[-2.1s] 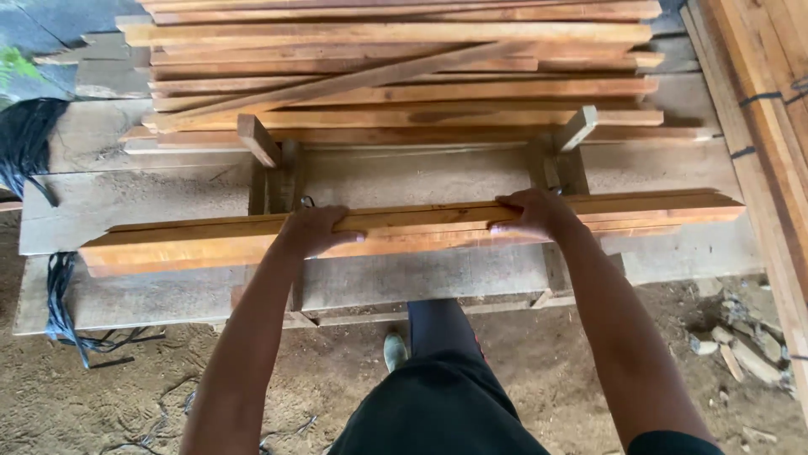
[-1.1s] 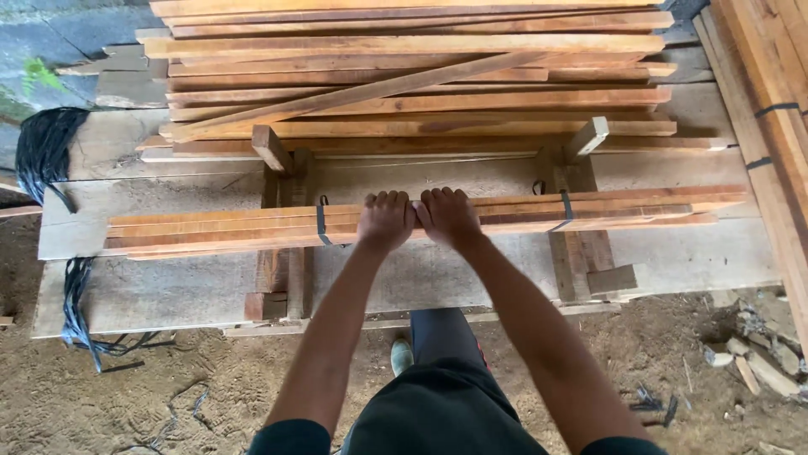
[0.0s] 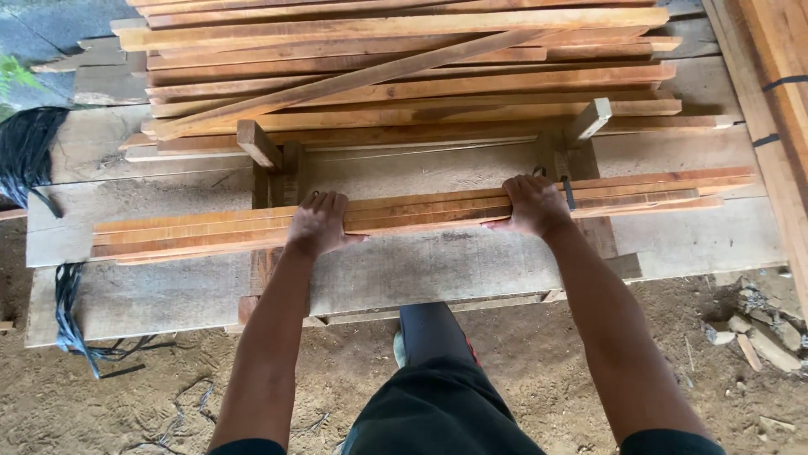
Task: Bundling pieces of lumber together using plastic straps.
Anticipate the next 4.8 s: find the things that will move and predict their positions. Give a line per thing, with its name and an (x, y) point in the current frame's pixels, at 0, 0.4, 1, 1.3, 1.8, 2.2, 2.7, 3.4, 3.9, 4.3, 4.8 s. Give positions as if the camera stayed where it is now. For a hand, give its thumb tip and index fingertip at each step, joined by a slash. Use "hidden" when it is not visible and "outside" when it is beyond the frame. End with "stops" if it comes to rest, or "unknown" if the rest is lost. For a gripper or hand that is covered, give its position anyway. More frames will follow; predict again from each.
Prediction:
strapped bundle of wooden slats: (429, 211) (426, 212) (425, 211) (425, 211) (425, 208) (425, 212) (432, 209) (441, 213) (443, 214) (447, 214) (439, 213)
left hand: (364, 236)/(341, 205) (360, 235)/(341, 204) (357, 236)/(339, 204) (356, 237)/(339, 203) (358, 237)/(339, 202) (362, 240)/(341, 203) (463, 232)/(455, 192) (490, 229)/(488, 192) (497, 227)/(489, 192) (535, 227)/(546, 189) (536, 225)/(551, 186)
right hand: (490, 220)/(508, 190) (488, 221)/(507, 190) (485, 220)/(506, 189) (485, 220)/(506, 189) (486, 218)/(506, 191) (485, 222)/(506, 189) (489, 228)/(500, 187) (570, 213)/(561, 158) (671, 217)/(667, 159) (671, 216)/(662, 167) (659, 214)/(656, 178)

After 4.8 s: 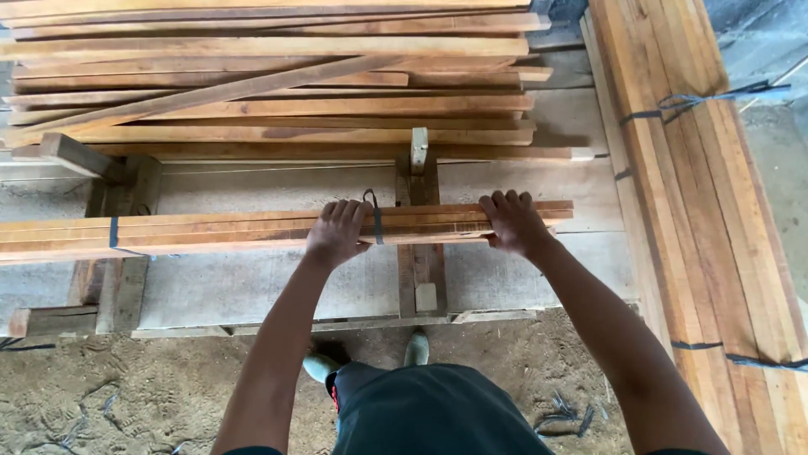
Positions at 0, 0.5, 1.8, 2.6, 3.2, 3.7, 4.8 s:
strapped bundle of wooden slats: (237, 230) (239, 232) (246, 227) (254, 231) (245, 229) (243, 229) (217, 234)
left hand: (362, 244)/(366, 207) (364, 244)/(366, 208) (260, 249)/(254, 210) (240, 252)/(218, 216) (234, 251)/(213, 216) (229, 249)/(216, 214) (82, 260)/(50, 221)
right hand: (493, 239)/(486, 203) (490, 238)/(487, 203) (381, 260)/(398, 203) (347, 247)/(365, 212) (341, 245)/(357, 209) (335, 246)/(353, 209) (185, 249)/(192, 218)

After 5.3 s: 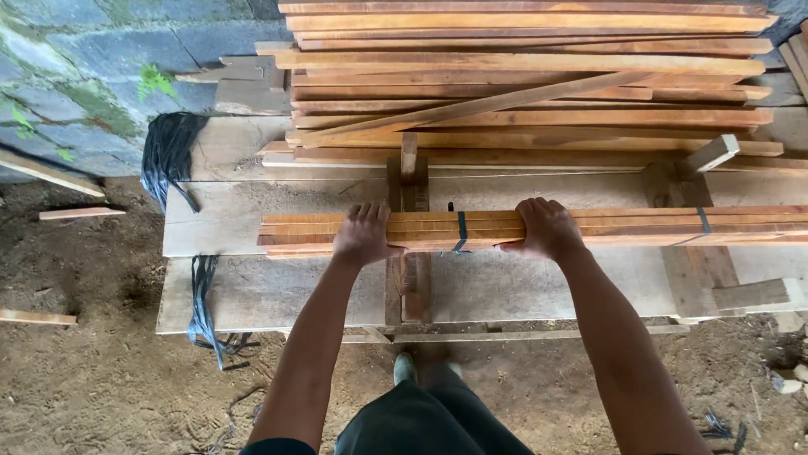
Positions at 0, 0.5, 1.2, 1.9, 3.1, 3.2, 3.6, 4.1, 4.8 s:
strapped bundle of wooden slats: (578, 227) (575, 228) (569, 224) (551, 240) (566, 247) (565, 246) (563, 243) (562, 243) (566, 234)
left hand: (399, 255)/(385, 214) (400, 254)/(385, 214) (396, 251)/(380, 206) (376, 248)/(374, 216) (256, 237)/(278, 224) (252, 234)/(276, 221) (254, 230)/(275, 219) (256, 231)/(277, 224) (312, 217)/(308, 221)
right hand: (504, 248)/(522, 217) (506, 247)/(521, 215) (498, 243)/(513, 210) (424, 257)/(445, 224) (353, 261)/(356, 223) (352, 260)/(356, 222) (344, 265)/(352, 225) (337, 264)/(352, 227) (359, 265)/(355, 220)

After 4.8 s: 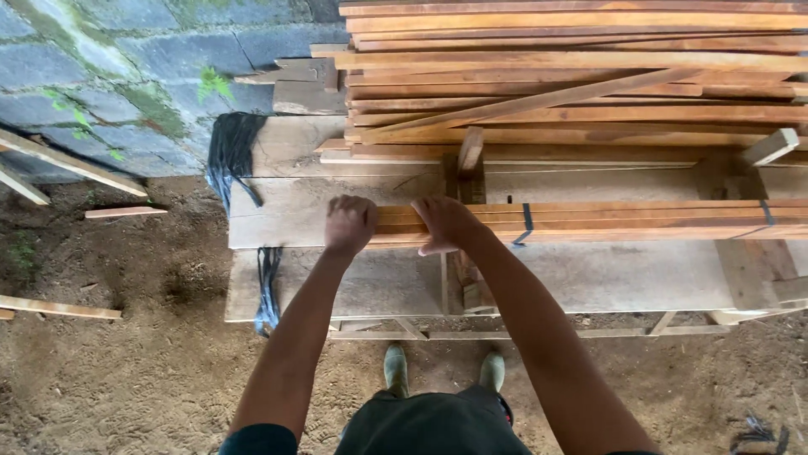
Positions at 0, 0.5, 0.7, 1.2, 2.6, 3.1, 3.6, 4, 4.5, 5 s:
strapped bundle of wooden slats: (641, 220) (635, 219) (627, 216) (620, 214) (609, 215) (599, 221) (601, 216) (610, 219) (606, 218) (600, 208)
left hand: (375, 205)/(371, 210) (476, 225)/(452, 201) (471, 212)/(453, 193) (471, 210)/(447, 207) (530, 226)/(522, 197) (565, 242)/(579, 199) (560, 235)/(558, 196) (566, 239)/(548, 206) (565, 233)/(551, 199) (555, 205)/(546, 179)
right hand: (423, 253)/(419, 208) (525, 247)/(515, 198) (580, 241)/(577, 195) (579, 232)/(606, 204) (579, 237)/(602, 205) (584, 239)/(596, 206) (676, 233)/(680, 200) (679, 235)/(699, 205) (678, 232)/(686, 202) (674, 205)/(690, 172)

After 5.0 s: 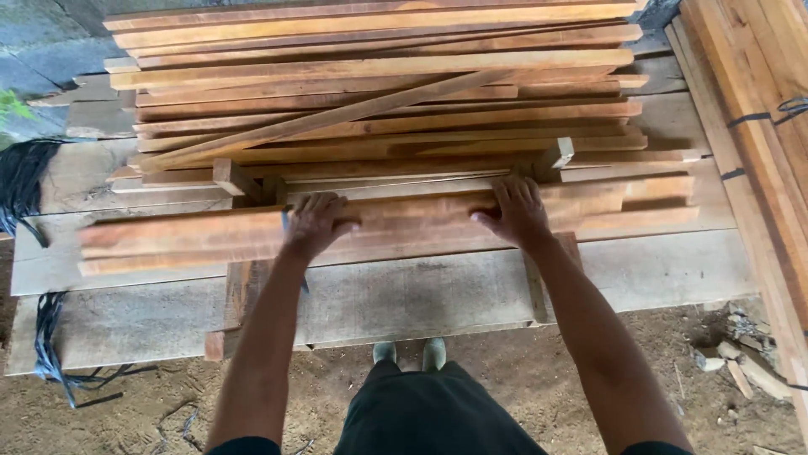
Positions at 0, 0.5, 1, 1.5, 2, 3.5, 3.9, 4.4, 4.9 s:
strapped bundle of wooden slats: (399, 225) (394, 211) (392, 210) (393, 209) (401, 206) (404, 227) (406, 222) (395, 229) (402, 219)
left hand: (353, 225)/(343, 197) (380, 209)/(365, 181) (369, 213)/(366, 187) (334, 219)/(326, 192) (334, 226)/(330, 192) (333, 245)/(334, 214) (376, 249)/(360, 198) (392, 245)/(395, 205) (352, 241)/(339, 202)
right hand: (475, 218)/(488, 182) (440, 209)/(440, 193) (437, 206)/(438, 178) (471, 233)/(486, 179) (500, 222)/(497, 173) (509, 247)/(503, 201) (471, 247)/(488, 189) (439, 241)/(429, 199) (457, 231)/(473, 197)

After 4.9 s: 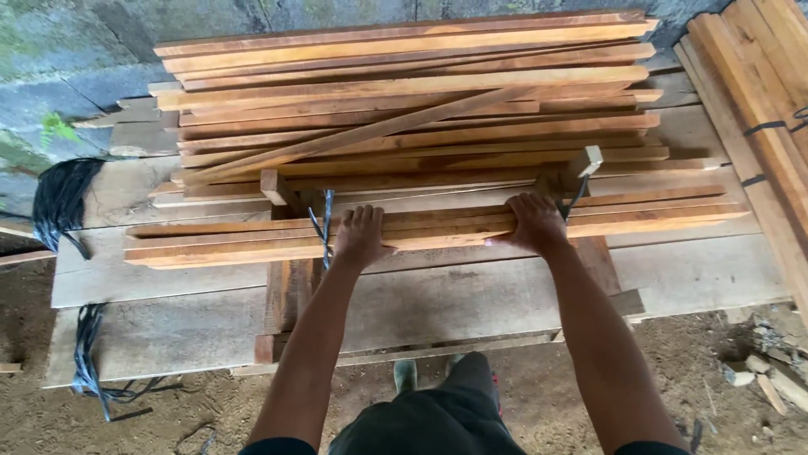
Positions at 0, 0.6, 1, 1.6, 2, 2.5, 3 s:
left hand: (389, 252)/(378, 214) (403, 250)/(383, 200) (405, 247)/(381, 215) (407, 252)/(382, 199) (402, 250)/(375, 217) (405, 258)/(375, 230) (402, 231)/(384, 210)

